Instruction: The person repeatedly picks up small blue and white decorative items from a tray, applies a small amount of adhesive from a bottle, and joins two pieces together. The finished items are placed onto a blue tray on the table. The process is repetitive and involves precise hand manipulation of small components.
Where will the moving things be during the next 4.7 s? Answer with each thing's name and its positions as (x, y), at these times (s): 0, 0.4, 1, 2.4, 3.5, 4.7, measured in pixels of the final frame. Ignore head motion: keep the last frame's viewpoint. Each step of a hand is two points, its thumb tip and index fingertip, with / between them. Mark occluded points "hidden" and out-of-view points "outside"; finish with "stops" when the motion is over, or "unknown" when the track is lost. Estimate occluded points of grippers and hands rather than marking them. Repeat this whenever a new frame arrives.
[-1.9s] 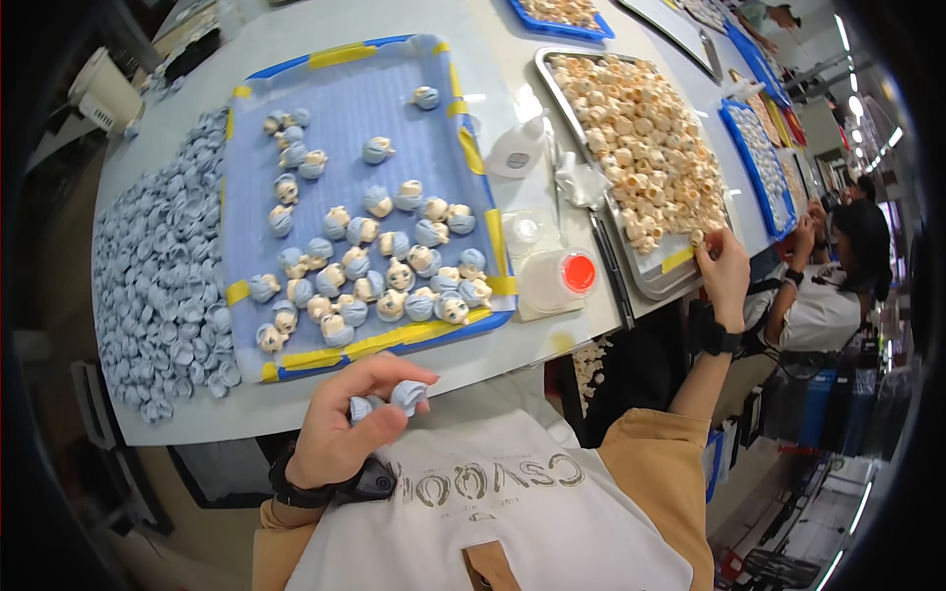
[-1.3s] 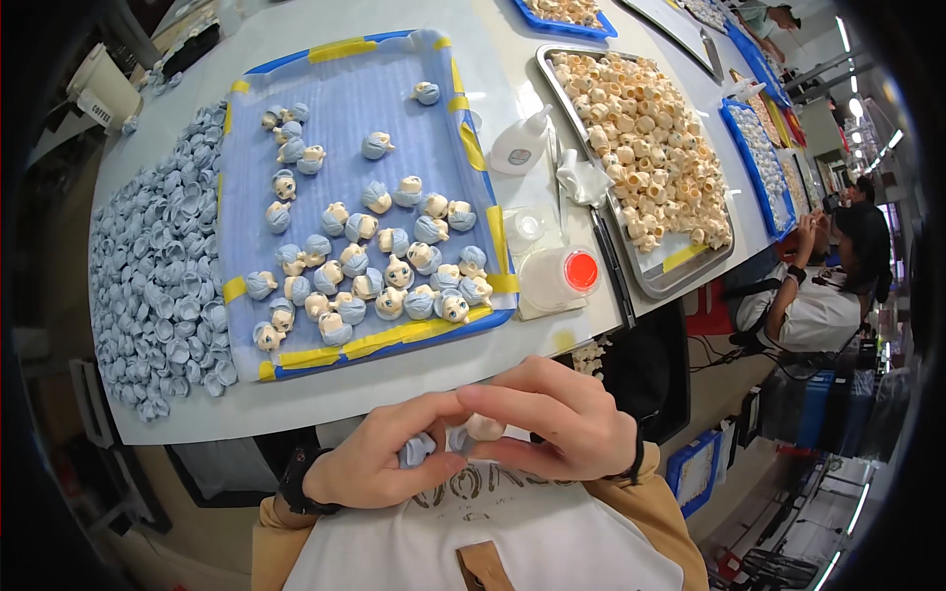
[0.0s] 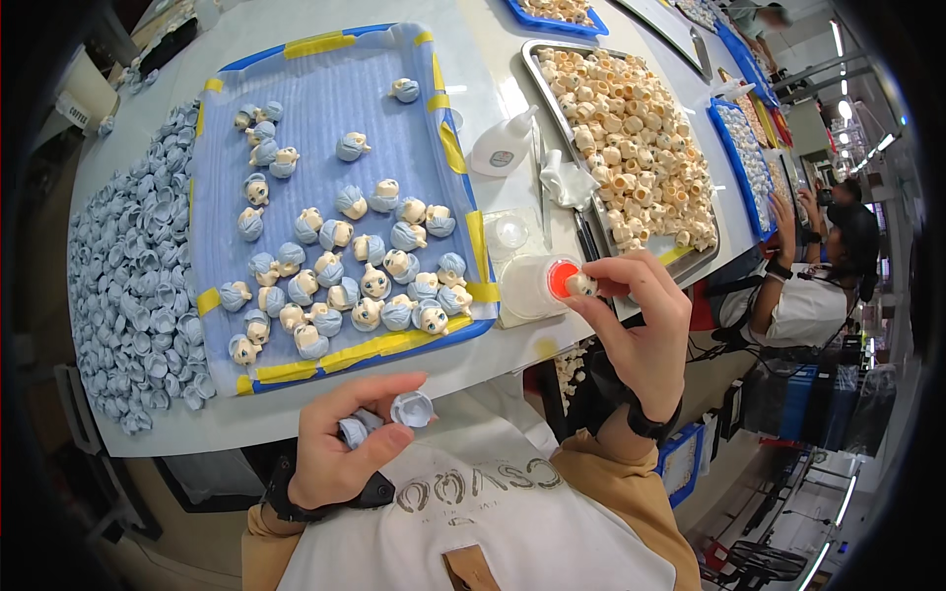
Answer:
cream doll head: (581, 284) (488, 434) (420, 418) (396, 355) (400, 395) (417, 440)
light blue doll hair cap: (412, 409) (433, 415) (407, 415) (382, 364) (387, 409) (397, 439)
light blue doll hair cap: (352, 431) (364, 430) (351, 425) (302, 410) hidden (366, 451)
light blue doll hair cap: (368, 421) (380, 418) (368, 417) (311, 449) hidden hidden
left hand: (409, 434)/(409, 378) (436, 445)/(423, 392) (416, 440)/(400, 396) (305, 400)/(326, 406) (361, 401)/(410, 409) (391, 473)/(416, 436)
right hand: (576, 297)/(594, 274) (489, 446)/(508, 405) (426, 447)/(429, 392) (391, 387)/(393, 340) (402, 434)/(378, 382) (419, 493)/(386, 426)

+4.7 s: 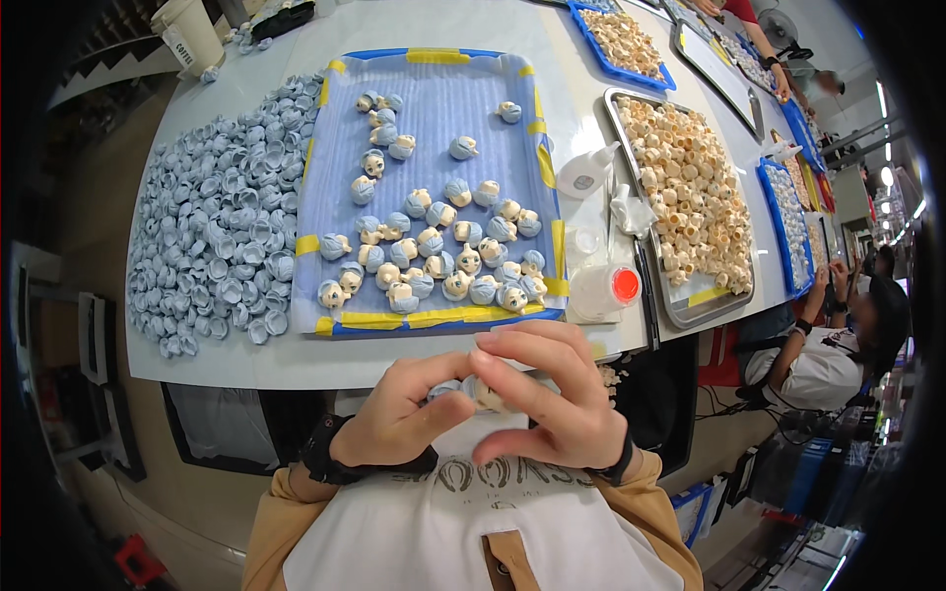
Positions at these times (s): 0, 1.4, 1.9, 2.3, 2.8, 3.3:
cream doll head: (488, 394) hidden (450, 296) stops
light blue doll hair cap: (470, 390) hidden (459, 290) stops
cream doll head: hidden hidden hidden (679, 297) (669, 298) (653, 300)
light blue doll hair cap: (443, 393) (398, 370) (453, 381) (455, 378) (490, 418) (492, 402)
light blue doll hair cap: hidden hidden (413, 385) (416, 382) (451, 410) (449, 396)
light blue doll hair cap: hidden hidden (397, 395) (401, 391) (433, 414) (431, 402)
left hand: (471, 407)/(485, 394) (377, 384)/(402, 333) (446, 397)/(460, 354) (450, 395)/(465, 359) (480, 433)/(513, 400) (484, 423)/(508, 382)
right hand: (480, 442)/(479, 361) (419, 363)/(440, 266) (676, 281)/(687, 279) (690, 301)/(696, 283) (519, 416)/(527, 381) (651, 310)/(669, 284)

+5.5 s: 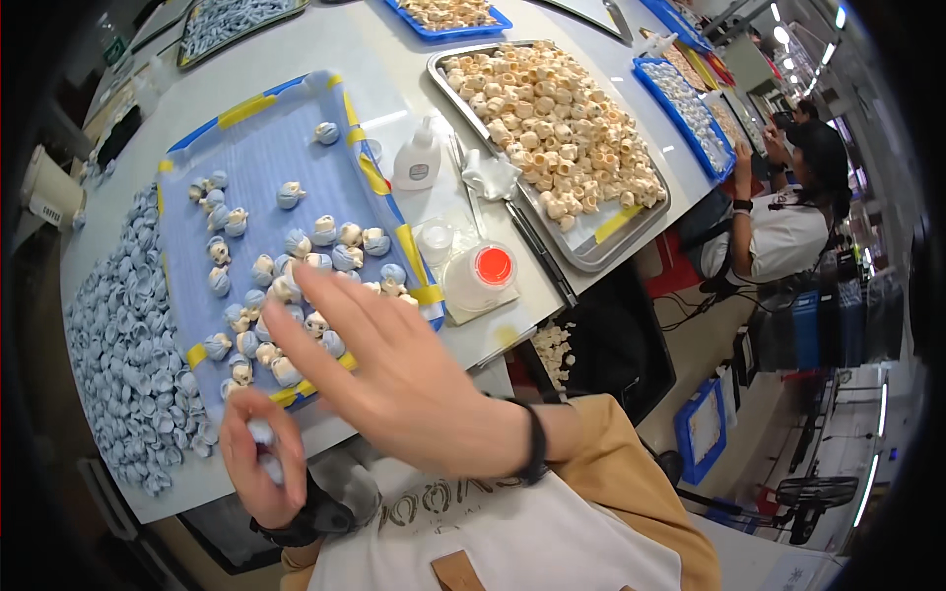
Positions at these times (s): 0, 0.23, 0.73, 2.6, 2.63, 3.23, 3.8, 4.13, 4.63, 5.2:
cream doll head: hidden hidden (632, 199) (461, 407) (445, 416) (404, 429) (402, 434) hidden hidden hidden
light blue doll hair cap: (260, 431) (277, 429) (304, 393) (390, 401) (392, 400) (400, 434) (398, 445) hidden hidden hidden
light blue doll hair cap: (272, 467) (296, 456) (321, 434) (350, 433) (351, 432) (335, 440) (319, 447) (310, 451) (303, 439) (295, 425)
left hand: (220, 423)/(258, 417) (244, 419)/(294, 414) (282, 405)/(317, 361) (384, 423)/(388, 375) (386, 423)/(389, 375) (374, 404)/(419, 415) (350, 436)/(367, 433) (304, 453)/(303, 418) (320, 418)/(324, 395) (282, 442)/(291, 391)
right hand: (343, 379)/(303, 314) (647, 201)/(647, 191) (634, 205)/(646, 205) (459, 413)/(467, 368) (440, 446)/(441, 400) (420, 456)/(396, 414) (400, 459)/(400, 415) (321, 379)/(282, 290) (646, 236)/(644, 215) (639, 208)/(649, 197)

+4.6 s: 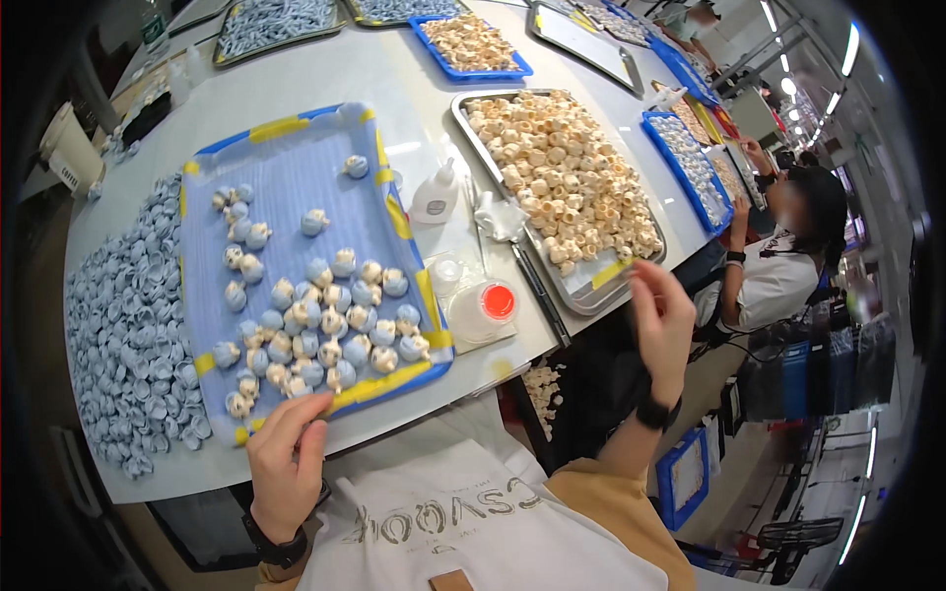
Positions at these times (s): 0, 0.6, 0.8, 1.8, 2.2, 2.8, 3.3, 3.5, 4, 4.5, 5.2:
cream doll head: hidden (641, 252) (554, 447) (541, 304) (526, 303) (523, 363) (416, 444) (419, 445) (397, 445) (261, 283) (261, 283)
light blue doll hair cap: (306, 443) (296, 429) (382, 474) (377, 441) (382, 434) (392, 425) (406, 443) (408, 446) (386, 451) (264, 273) (264, 273)
left hand: (318, 427)/(325, 405) (283, 442)/(297, 395) (391, 494)/(395, 448) (375, 458)/(360, 405) (373, 452)/(365, 404) (377, 449)/(371, 399) (386, 454)/(385, 403) (389, 450)/(373, 385) (376, 463)/(383, 410) (198, 469)/(109, 426) (153, 451)/(135, 438)
right hand: (638, 284)/(638, 265) (635, 257)/(645, 248) (549, 459)/(544, 448) (534, 311)/(534, 284) (524, 316)/(518, 290) (500, 380)/(511, 354) (420, 468)/(404, 426) (397, 466)/(397, 417) (443, 519)/(406, 413) (663, 386)/(619, 328) (636, 293)/(631, 280)

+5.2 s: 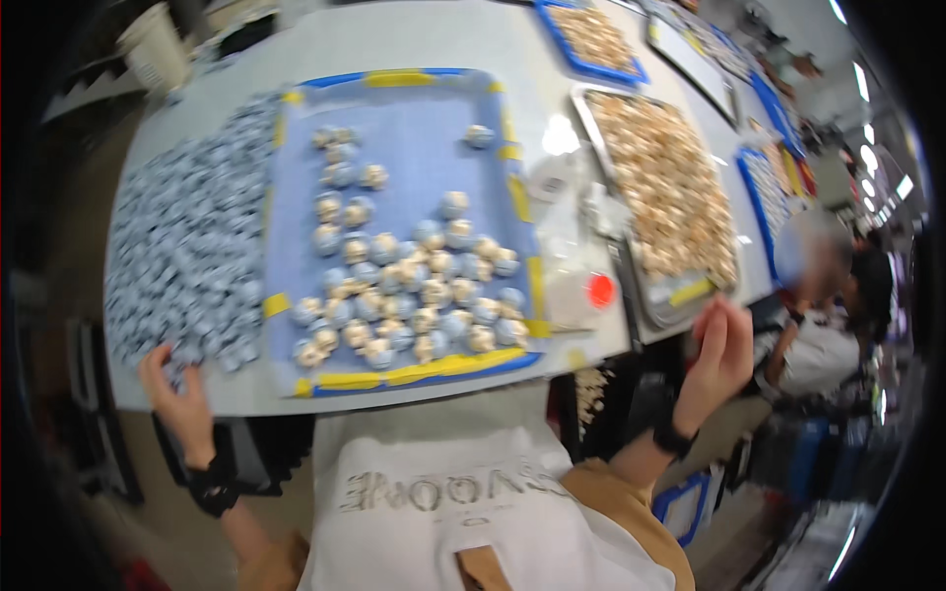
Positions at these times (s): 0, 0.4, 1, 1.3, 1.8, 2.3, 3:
cream doll head: hidden (725, 270) (726, 276) (693, 305) (515, 420) (628, 304) (584, 381)
light blue doll hair cap: hidden hidden (157, 380) (233, 429) (418, 382) (355, 338) (454, 392)
light blue doll hair cap: hidden (168, 379) (171, 401) (229, 460) (384, 410) (358, 380) (397, 387)
left hand: (180, 365)/(164, 348) (176, 359)/(165, 355) (159, 379)/(150, 365) (202, 419)/(260, 420) (399, 350)/(458, 350) (315, 317)/(380, 320) (452, 418)/(458, 361)
right hand: (716, 315)/(713, 301) (718, 277)/(731, 263) (727, 279)/(736, 271) (650, 403)/(676, 363) (514, 451)/(514, 412) (627, 316)/(635, 290) (569, 396)/(596, 371)

